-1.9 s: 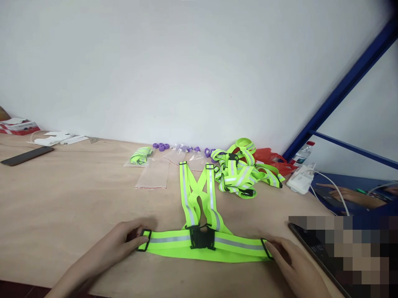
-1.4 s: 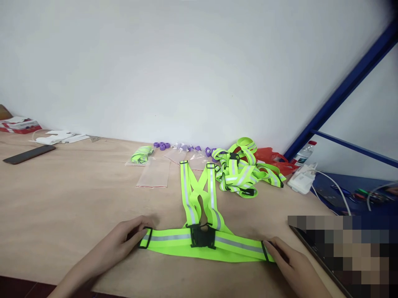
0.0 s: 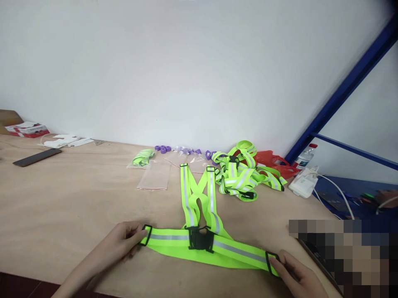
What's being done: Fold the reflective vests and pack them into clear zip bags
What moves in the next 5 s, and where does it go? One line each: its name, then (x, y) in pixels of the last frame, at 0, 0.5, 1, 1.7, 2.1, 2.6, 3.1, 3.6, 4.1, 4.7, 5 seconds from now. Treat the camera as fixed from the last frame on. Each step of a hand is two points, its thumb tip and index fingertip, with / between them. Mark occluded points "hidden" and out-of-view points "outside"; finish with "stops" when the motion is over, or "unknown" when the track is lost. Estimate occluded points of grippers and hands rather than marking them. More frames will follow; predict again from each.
neon green reflective strap vest with black buckle: (201, 233) (204, 237) (202, 245) (202, 248) (201, 244) (202, 242) (200, 227) (201, 224) (199, 228) stops
left hand: (151, 226)/(136, 244) (142, 230)/(128, 249) (142, 239)/(133, 253) (138, 247)/(135, 255) (144, 263)/(155, 256) (152, 265)/(155, 256) (155, 235)/(162, 237) (188, 245)/(193, 218) (187, 239)/(192, 216) (187, 251)/(196, 233) (185, 246)/(193, 222)

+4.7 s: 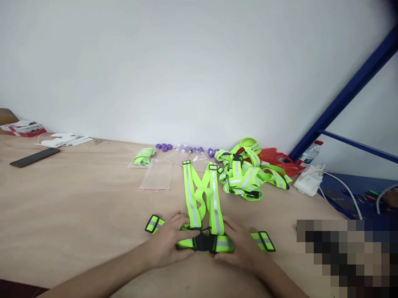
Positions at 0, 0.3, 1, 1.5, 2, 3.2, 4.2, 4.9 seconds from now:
neon green reflective strap vest with black buckle: (205, 235) (204, 232) (213, 219) (221, 229) (218, 226) (217, 226) (219, 237) (217, 240)
left hand: (193, 253)/(202, 235) (191, 249)/(199, 224) (208, 272)/(223, 254) (210, 291)/(234, 277) (214, 280)/(233, 275) (212, 284)/(230, 283) outside/(232, 294) outside
right hand: (213, 258)/(210, 226) (213, 257)/(209, 228) (228, 227)/(230, 242) (237, 237)/(240, 253) (216, 177)/(212, 171) (215, 165)/(212, 161) (215, 175)/(214, 169) (215, 169)/(213, 164)

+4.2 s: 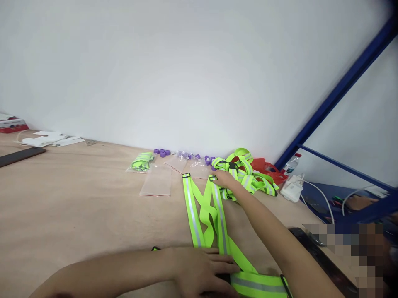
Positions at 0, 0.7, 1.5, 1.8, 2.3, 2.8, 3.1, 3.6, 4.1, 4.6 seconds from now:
neon green reflective strap vest with black buckle: (220, 242) (219, 245) (217, 244) (217, 244) (214, 242) (213, 245) (213, 245) (213, 241) (213, 253) (213, 253)
left hand: outside/(237, 296) outside outside outside outside/(220, 297) outside outside outside (187, 166)/(192, 163) (189, 170)/(189, 171)
right hand: (213, 181)/(212, 176) (214, 176)/(211, 171) (212, 179)/(212, 176) (209, 179)/(209, 176) (187, 178)/(185, 176) (189, 176)/(184, 176) (186, 172)/(182, 171) (188, 173)/(183, 168) (192, 172)/(189, 167) (192, 173)/(190, 170)

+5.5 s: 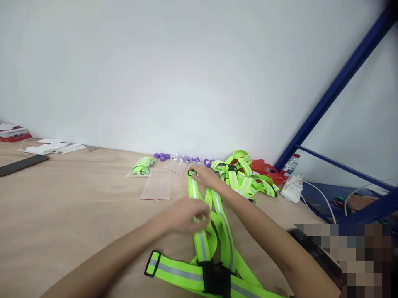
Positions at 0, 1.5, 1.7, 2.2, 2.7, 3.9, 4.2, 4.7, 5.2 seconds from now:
neon green reflective strap vest with black buckle: (213, 253) (216, 248) (223, 252) (218, 255) (215, 255) (212, 262) (208, 260) (205, 258) (204, 257)
left hand: (206, 221)/(203, 221) outside outside outside outside/(225, 277) outside/(227, 297) outside/(226, 297) outside outside
right hand: (194, 176)/(189, 171) (206, 198)/(205, 199) (207, 204)/(202, 200) (205, 202)/(202, 191) (204, 200)/(202, 190) (205, 193)/(200, 189) (210, 188)/(208, 186) (206, 186)/(206, 181) (206, 180)/(206, 176)

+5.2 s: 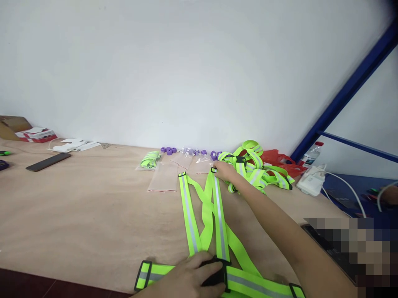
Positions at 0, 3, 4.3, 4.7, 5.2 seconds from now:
left hand: (217, 297)/(224, 285) (230, 288)/(230, 271) (188, 174)/(186, 173) (193, 169)/(191, 167) (196, 169)/(193, 169)
right hand: (212, 173)/(213, 168) (211, 176)/(211, 172) (199, 225)/(194, 205) (201, 219)/(197, 201) (198, 232)/(188, 217)

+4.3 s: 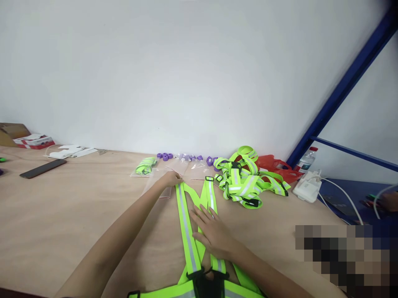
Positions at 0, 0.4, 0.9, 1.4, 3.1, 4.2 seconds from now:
neon green reflective strap vest with black buckle: (202, 259) (203, 259) (205, 261) (204, 262) (205, 265) (207, 275)
left hand: (183, 181)/(181, 179) (188, 175)/(186, 173) (191, 175)/(188, 175) (190, 173)/(188, 172) outside/(150, 268) (132, 290)/(145, 263)
right hand: (190, 234)/(187, 212) (194, 227)/(190, 208) (190, 241)/(181, 225) (191, 249)/(179, 232) unknown

